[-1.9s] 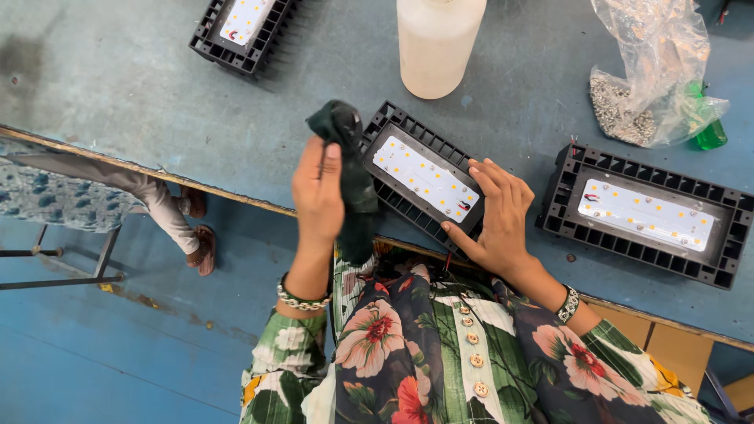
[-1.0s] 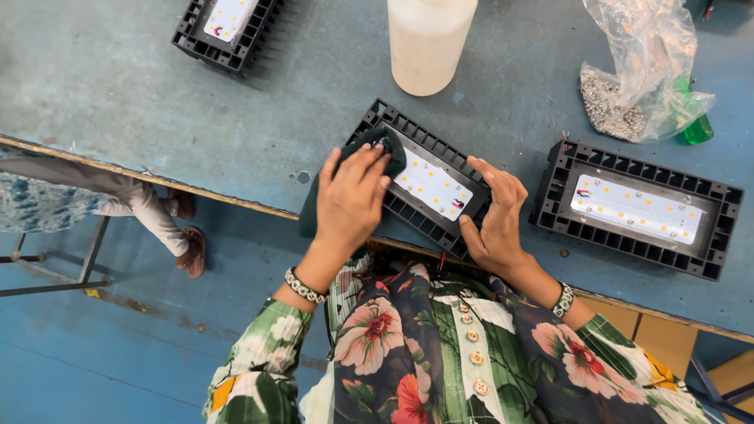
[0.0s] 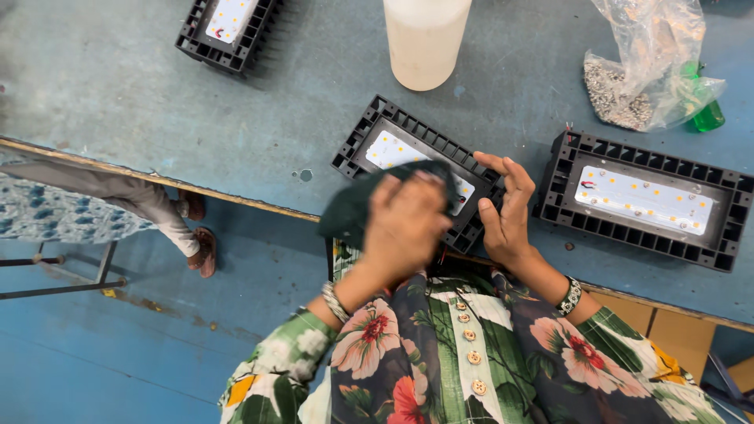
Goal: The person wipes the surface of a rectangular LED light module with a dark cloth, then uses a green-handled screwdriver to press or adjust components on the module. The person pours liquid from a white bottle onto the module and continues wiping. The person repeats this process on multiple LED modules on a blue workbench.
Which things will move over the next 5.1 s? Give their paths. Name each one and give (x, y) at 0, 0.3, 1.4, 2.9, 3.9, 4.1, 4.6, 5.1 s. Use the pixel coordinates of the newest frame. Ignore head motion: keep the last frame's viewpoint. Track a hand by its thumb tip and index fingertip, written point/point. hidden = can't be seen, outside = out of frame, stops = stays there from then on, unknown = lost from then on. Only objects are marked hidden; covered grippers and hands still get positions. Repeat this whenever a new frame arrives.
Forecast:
dark green cloth: (377, 198) (360, 175) (385, 215) (372, 215) (333, 176) (319, 171) (343, 180) (356, 175)
black rectangular LED light module: (419, 174) (421, 175) (417, 173) (398, 166) stops
left hand: (445, 221)/(439, 191) (397, 182)/(389, 156) (452, 246)/(459, 219) (422, 235)/(418, 222) (412, 178)/(415, 163) (396, 163)/(407, 149) (420, 191)/(433, 177) (432, 204)/(447, 196)
right hand: (482, 198)/(506, 159) (483, 199)/(505, 160) (484, 200)/(507, 161) (460, 209)/(462, 178) (458, 209)/(475, 172) stops

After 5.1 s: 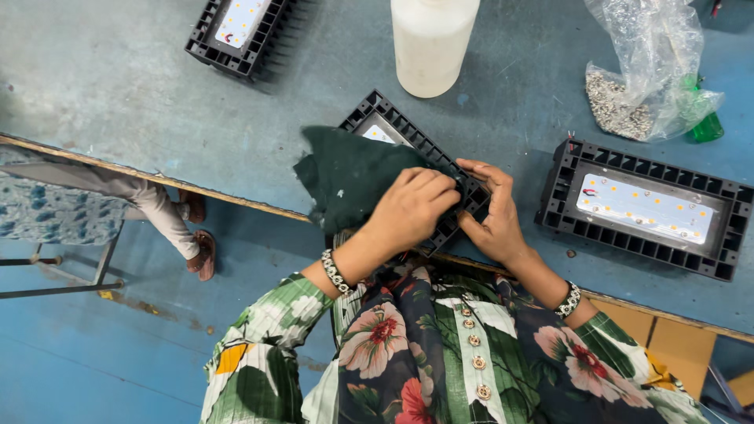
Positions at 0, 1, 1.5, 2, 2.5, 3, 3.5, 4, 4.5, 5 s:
dark green cloth: (359, 177) (335, 153) (334, 143) (339, 150) (363, 154) (366, 133) (377, 154) (389, 149) (389, 146) (384, 139)
black rectangular LED light module: (402, 172) (401, 175) (402, 167) (400, 168) (397, 169) (401, 164) (395, 170) (386, 173) stops
green-handled screwdriver: (693, 91) (693, 91) (734, 48) (531, 198) (502, 179) (476, 151) (528, 181) (552, 204) (523, 220) (496, 217)
left hand: (434, 206)/(448, 197) (378, 149)/(390, 141) (388, 145)/(404, 129) (417, 184)/(411, 127) (367, 157)/(334, 105) (371, 141)/(350, 112) (394, 137)/(394, 130) (364, 150)/(352, 123) (350, 148)/(315, 127) (340, 149)/(319, 126)
right hand: (459, 210)/(477, 169) (735, 74)/(737, 73) (737, 80)/(744, 77) (587, 218)/(576, 187) (577, 199)/(553, 162) (552, 168)/(531, 137) (610, 199)/(576, 167) (625, 221)/(597, 189) (600, 225)/(586, 200) (580, 210)/(571, 186)

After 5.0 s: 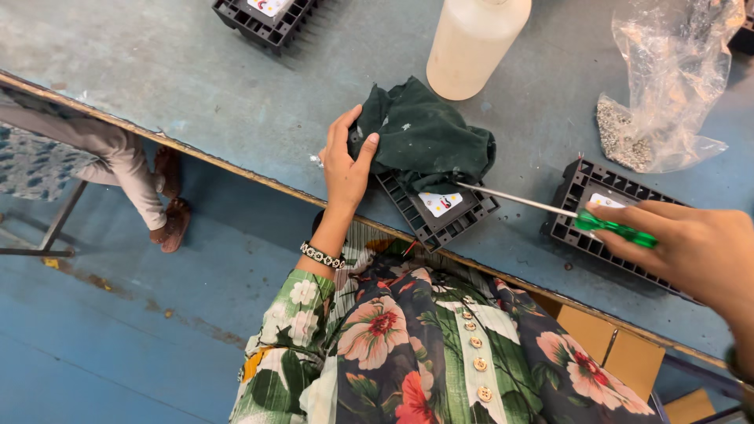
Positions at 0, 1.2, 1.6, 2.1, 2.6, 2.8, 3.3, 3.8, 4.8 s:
dark green cloth: (418, 135) (398, 94) (338, 84) (316, 122) (333, 129) (335, 125) (337, 116) (322, 128) (300, 99)
green-handled screwdriver: (573, 216) (500, 140) (534, 129) (531, 129) (518, 159) (502, 139) (492, 152) (489, 151) (470, 162)
left hand: (374, 135)/(356, 109) (398, 136)/(364, 88) (301, 48)/(296, 49) (367, 127)/(352, 91) (396, 117)/(409, 110) (391, 125)/(410, 110) (329, 105)/(350, 87) (376, 127)/(403, 114) (276, 63)/(280, 34)
right hand: (596, 235)/(592, 211) (518, 160)/(516, 134) (555, 146)/(552, 123) (555, 154)/(562, 119) (511, 190)/(521, 168) (488, 164)/(505, 143) (474, 168)/(486, 153) (473, 169)/(484, 153) (456, 185)/(468, 160)

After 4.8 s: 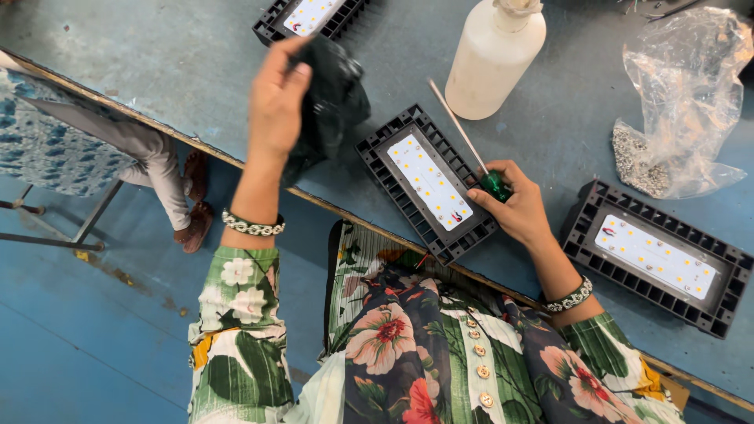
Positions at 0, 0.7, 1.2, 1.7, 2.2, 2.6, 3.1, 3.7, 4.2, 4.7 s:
dark green cloth: (324, 104) (349, 150) (369, 168) (375, 171) stops
black rectangular LED light module: (430, 183) (455, 185) (469, 192) (470, 194) (476, 194) (477, 189) (467, 191) stops
green-handled screwdriver: (484, 171) (516, 236) (575, 216) (587, 189) (508, 115) (460, 68) (427, 43) (430, 47) (427, 44) (431, 50)
left hand: (305, 70)/(310, 44) (408, 160)/(390, 132) (370, 157)/(375, 121) (430, 193)/(444, 122) (426, 211)/(423, 140) (430, 207)/(420, 141) (434, 207)/(415, 146) stops
right hand: (469, 191)/(482, 168) (505, 253)/(511, 238) (569, 251)/(580, 210) (597, 200)/(587, 184) (510, 113)/(497, 101) (442, 68)/(452, 56) (413, 36)/(419, 32) (417, 33)/(427, 24) (417, 32)/(423, 34) (419, 34)/(425, 40)

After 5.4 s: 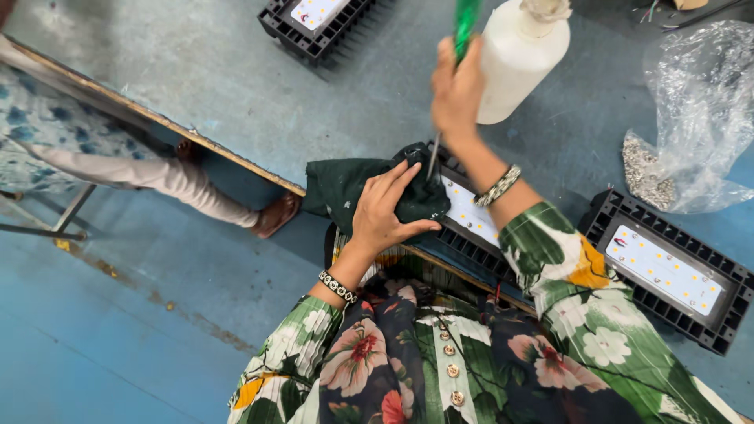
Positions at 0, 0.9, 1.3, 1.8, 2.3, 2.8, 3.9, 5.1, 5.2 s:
dark green cloth: (375, 191) (367, 194) (362, 180) (360, 185) (362, 189) (384, 205) (450, 256) (371, 200) (375, 204)
black rectangular LED light module: (470, 212) (471, 211) (479, 208) (483, 211) (486, 211) (483, 208) (482, 211) stops
green-handled screwdriver: (457, 61) (497, 62) (637, 140) (585, 191) (581, 197) (601, 209) (600, 222) (644, 256) (642, 255)
left hand: (438, 224)/(414, 162) (422, 202)/(410, 176) (372, 154)/(374, 151) (406, 190)/(423, 183) (416, 196)/(430, 179) (413, 226)/(425, 201) (497, 266)/(507, 251) (390, 182)/(380, 170) (407, 182)/(398, 160)
right hand: (436, 44)/(443, 53) (496, 34)/(483, 25) (659, 143)/(626, 121) (595, 184)/(572, 178) (589, 188)/(569, 182) (618, 203)/(594, 192) (620, 215)/(596, 203) (672, 255)/(640, 242) (669, 253)/(637, 241)

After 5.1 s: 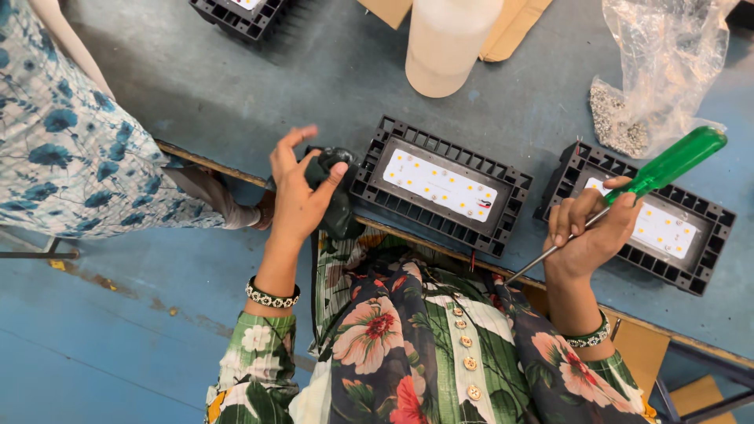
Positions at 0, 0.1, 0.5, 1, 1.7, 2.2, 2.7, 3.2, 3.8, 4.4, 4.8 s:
dark green cloth: (330, 188) (335, 191) (315, 189) (313, 190) (314, 173) (319, 173) (319, 175) (367, 201) (372, 200) (374, 206) (363, 202)
green-handled screwdriver: (610, 203) (609, 202) (605, 199) (593, 196) (552, 192) stops
left hand: (346, 166)/(335, 155) (364, 163)/(352, 142) (367, 182)/(390, 167) (374, 177)/(392, 168) (377, 173)/(391, 162) (374, 178)/(398, 160) (363, 184)/(390, 170) (421, 212)/(451, 191) (417, 209)/(439, 202) (426, 215)/(442, 207) (414, 203)/(429, 195)
right hand: (637, 198)/(605, 189) (634, 196)/(602, 189) (632, 194)/(602, 187) (611, 187)/(586, 179) (554, 188)/(538, 183) (548, 187)/(534, 183) (553, 193)/(538, 188) stops

